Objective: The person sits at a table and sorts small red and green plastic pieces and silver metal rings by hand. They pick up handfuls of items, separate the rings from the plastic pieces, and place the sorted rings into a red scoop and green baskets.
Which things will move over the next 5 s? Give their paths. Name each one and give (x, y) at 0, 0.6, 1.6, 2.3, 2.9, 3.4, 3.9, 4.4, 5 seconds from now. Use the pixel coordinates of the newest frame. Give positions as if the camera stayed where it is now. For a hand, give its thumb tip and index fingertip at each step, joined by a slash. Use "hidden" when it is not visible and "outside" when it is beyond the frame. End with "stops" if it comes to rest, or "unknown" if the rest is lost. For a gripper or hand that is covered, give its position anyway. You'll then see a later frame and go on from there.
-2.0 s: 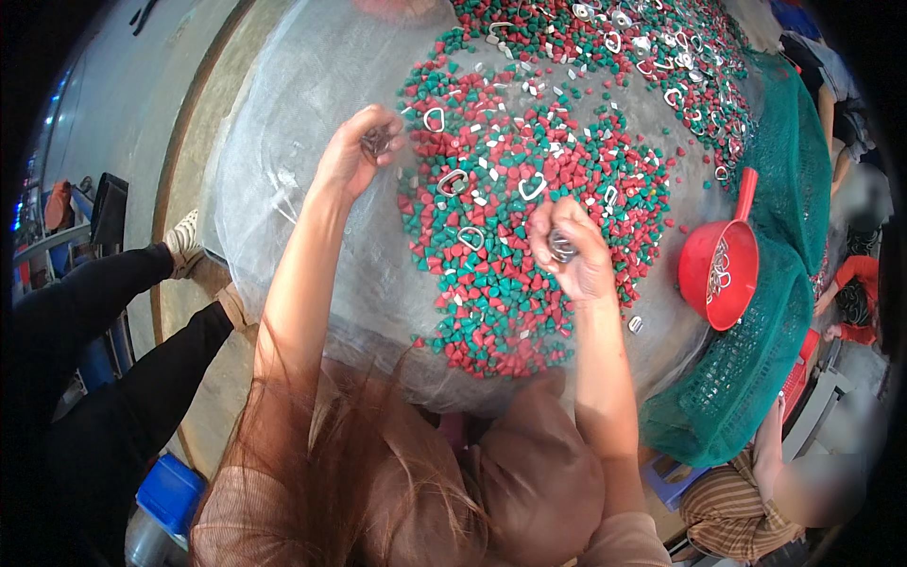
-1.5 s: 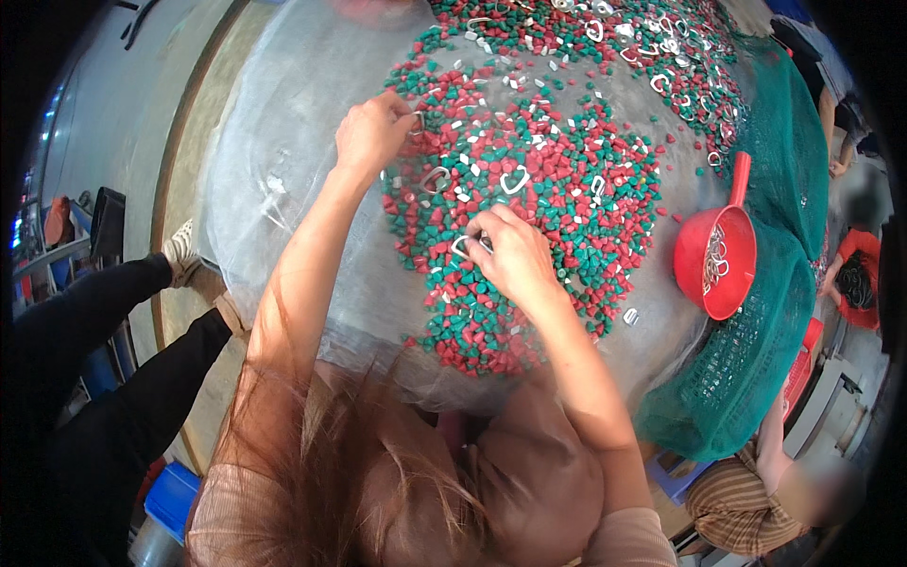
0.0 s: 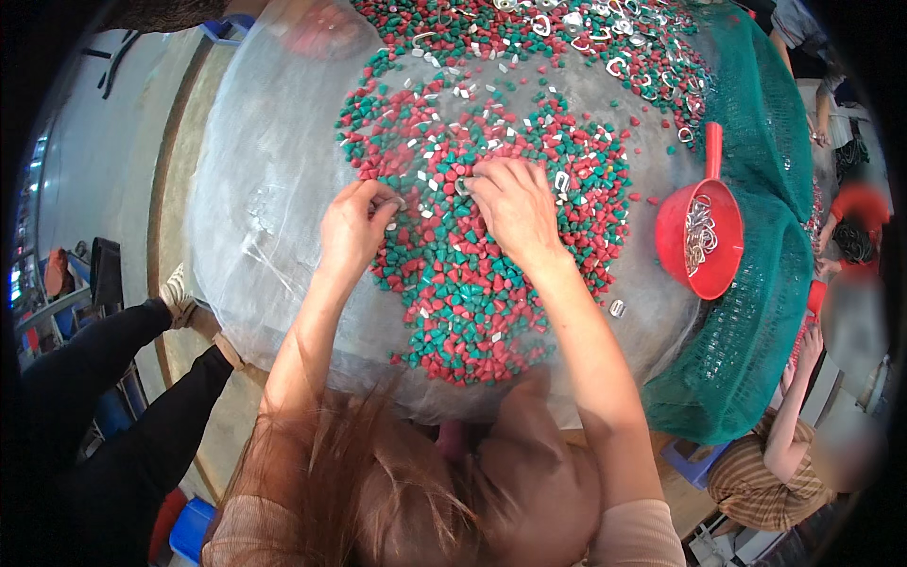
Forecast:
silver metal buckle: (561, 183) (561, 183) (585, 202) hidden hidden hidden hidden hidden hidden
white mesh sheet: (361, 319) (361, 319) (361, 319) (361, 319) (361, 319) (361, 319) (361, 319) (368, 294) (384, 262)
pile of red and green plastic pieces: (468, 241) (468, 241) (473, 218) (486, 235) (473, 233) (470, 271) (497, 320) (497, 320) (493, 235)
left hand: (390, 207)/(386, 191) (545, 261)/(569, 232) (516, 257)/(528, 238) (407, 162)/(401, 137) (402, 120)/(408, 110) (340, 228)/(344, 207) (307, 353)/(320, 353) (269, 208)/(301, 195) (212, 205)/(240, 194)
right hand: (480, 197)/(473, 180) (567, 213)/(555, 210) (585, 209)/(587, 199) (542, 186)/(579, 170) (533, 130)/(553, 120) (541, 298)/(541, 259) (510, 414)/(503, 391) (585, 378)/(607, 335) (519, 346)/(523, 330)

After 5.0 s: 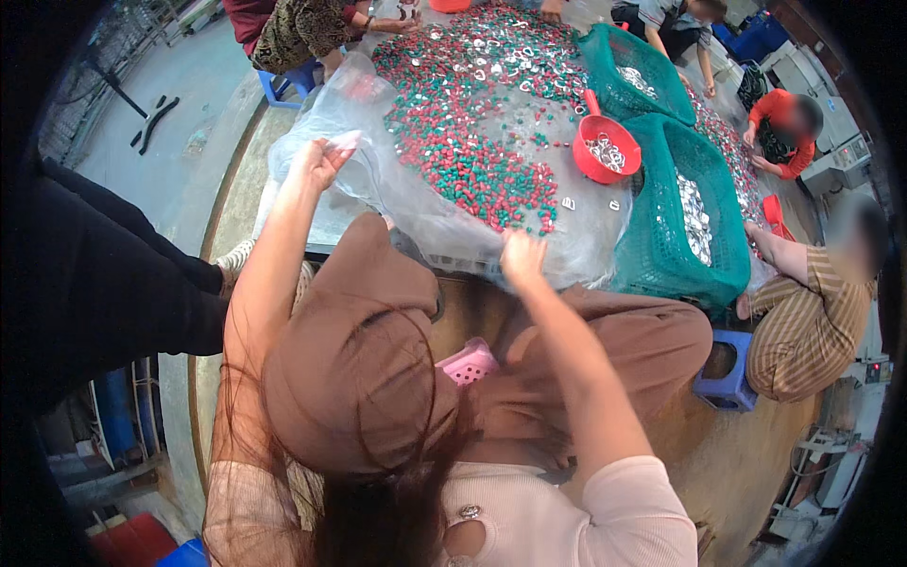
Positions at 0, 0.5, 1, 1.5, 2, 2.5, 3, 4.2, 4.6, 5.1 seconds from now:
white mesh sheet: (411, 206) (417, 229) (384, 246) stops
pile of red and green plastic pieces: (475, 163) (480, 153) (480, 153) (480, 153) (466, 174) (454, 193) stops
left hand: (322, 137)/(337, 138) (305, 182)/(300, 195) (314, 132)/(320, 118) (446, 128)/(447, 127) (522, 137)/(524, 134) (484, 117)/(490, 114) (480, 128)/(490, 118) (478, 129)/(484, 123) (475, 123)/(483, 118) (480, 112)/(487, 111)
right hand: (510, 238)/(509, 227) (567, 264)/(550, 246) (591, 295)/(584, 248) (588, 204)/(587, 191) (532, 155)/(542, 151) (564, 119)/(570, 108) (595, 114)/(605, 124) (507, 84)/(512, 81) (507, 108)/(513, 106) (565, 113)/(562, 108)

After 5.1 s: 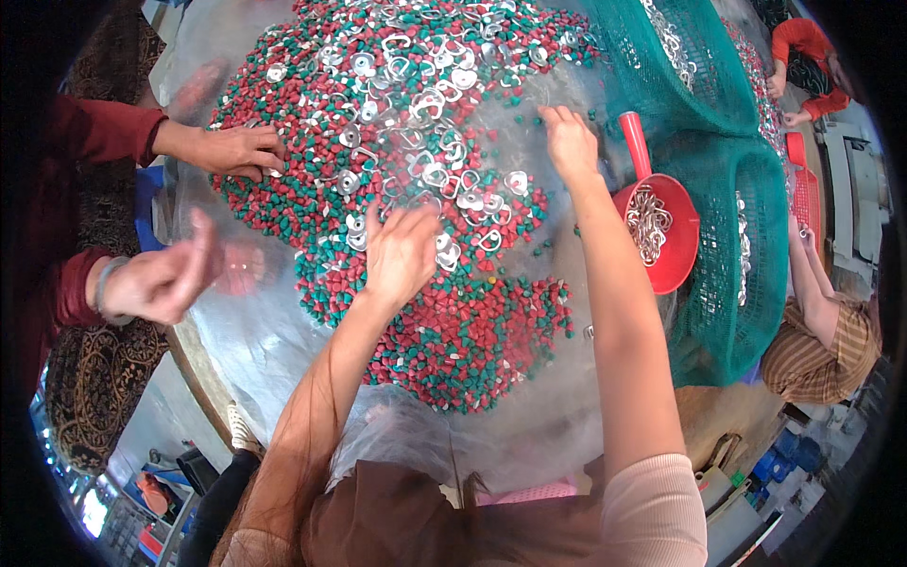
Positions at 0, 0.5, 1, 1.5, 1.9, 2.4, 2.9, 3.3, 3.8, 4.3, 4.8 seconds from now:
bunch of silver metal discs: hidden (513, 195) (510, 201) (506, 207) (492, 190) (472, 165) (449, 190) (446, 207) (442, 229) (421, 258) (509, 301)
bunch of silver metal discs: hidden hidden hidden hidden hidden hidden (330, 233) (343, 179) (326, 239) (372, 266) hidden
left hand: (427, 237)/(438, 229) (418, 167)/(425, 166) (399, 206)/(418, 190) (446, 245)/(446, 229) (425, 232)/(426, 216) (433, 219)/(432, 208) (315, 209)/(333, 204) (359, 177)/(345, 166) (326, 220)/(337, 216) (376, 266)/(369, 250) (499, 318)/(506, 299)
right hand: (556, 125)/(547, 109) (518, 188)/(525, 180) (473, 177)/(448, 163) (512, 202)/(518, 196) (472, 127)/(482, 123) (453, 140)/(448, 135) (426, 171)/(420, 167) (362, 226)/(366, 225) (444, 194)/(426, 198) (438, 212)/(399, 213) (539, 272)/(523, 259)

